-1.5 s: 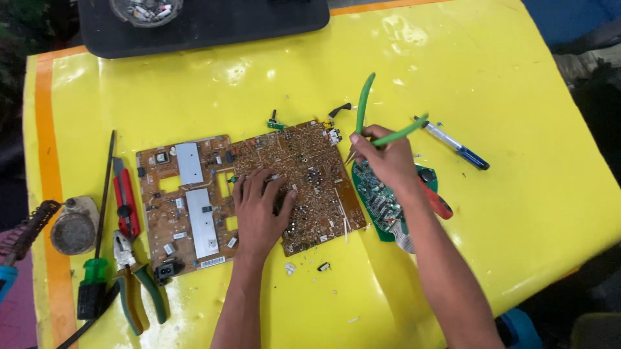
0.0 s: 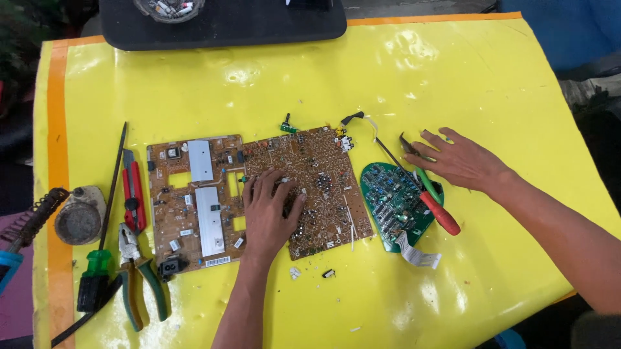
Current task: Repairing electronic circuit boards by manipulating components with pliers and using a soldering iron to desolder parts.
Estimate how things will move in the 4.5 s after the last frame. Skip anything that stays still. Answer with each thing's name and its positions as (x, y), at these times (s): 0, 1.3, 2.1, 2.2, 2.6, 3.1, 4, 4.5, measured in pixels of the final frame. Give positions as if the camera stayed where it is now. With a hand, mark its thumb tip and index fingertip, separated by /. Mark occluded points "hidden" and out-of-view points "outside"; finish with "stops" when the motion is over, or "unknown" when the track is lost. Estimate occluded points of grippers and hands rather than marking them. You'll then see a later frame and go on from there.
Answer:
green-handled cutting pliers: (419, 167) (423, 153) stops
large green and brown circuit board: (309, 190) (336, 185) (292, 181) (293, 190) (298, 203) (309, 206) (310, 197) (307, 192)
left hand: (304, 195)/(293, 186) (310, 199)/(307, 194) (289, 236)/(275, 221) (282, 239)/(272, 237) (290, 247)/(283, 245) (319, 282)/(321, 276) (299, 234)/(279, 217) (299, 234)/(282, 217)
right hand: (439, 167)/(411, 157) (370, 189)/(372, 166) (343, 191)/(354, 164) (359, 197)/(385, 174) (337, 218)/(335, 204) (343, 217)/(345, 208) (341, 210)/(346, 206) (338, 206)/(345, 200)

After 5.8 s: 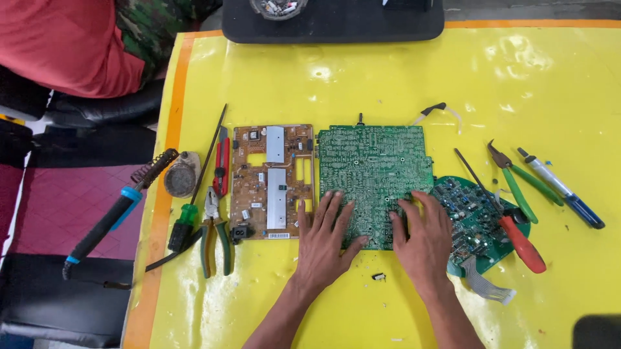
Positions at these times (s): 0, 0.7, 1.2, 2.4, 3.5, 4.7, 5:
black and blue soldering iron: (123, 202) (123, 202) (116, 207) (95, 279) (319, 211) stops
left hand: (368, 238)/(352, 202) (111, 223)/(102, 233) (104, 214)/(98, 223) (77, 296)/(71, 298) (328, 211)/(318, 214) (337, 209)/(318, 192) (338, 207)/(322, 200)
right hand: (393, 214)/(402, 201) (388, 206)/(391, 192) (387, 204)/(387, 197) (390, 204)/(389, 193) stops

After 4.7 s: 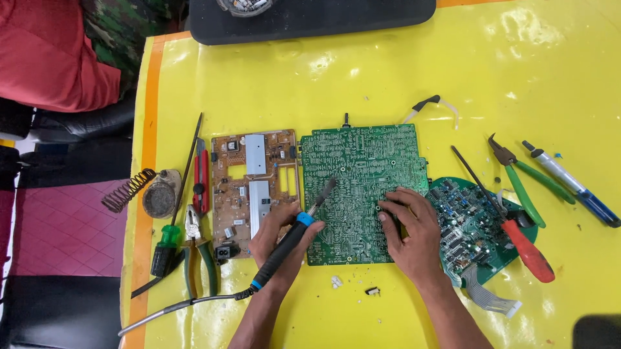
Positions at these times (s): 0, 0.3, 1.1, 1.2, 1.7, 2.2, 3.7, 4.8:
black and blue soldering iron: (300, 227) (301, 231) (314, 238) (315, 239) (306, 232) (316, 219) (317, 236) (316, 234)
left hand: (320, 226)/(298, 210) (319, 227)/(299, 223) (336, 239)/(314, 224) (337, 241)/(315, 226) (330, 221)/(305, 217) (335, 209)/(318, 205) (343, 235)/(313, 242) (341, 232)/(311, 239)
right hand: (381, 214)/(382, 202) (381, 214)/(381, 202) (381, 213)/(382, 202) (381, 213)/(382, 202) (382, 214)/(381, 205) (386, 213)/(383, 204) (383, 211)/(382, 201) (396, 189)/(403, 171)

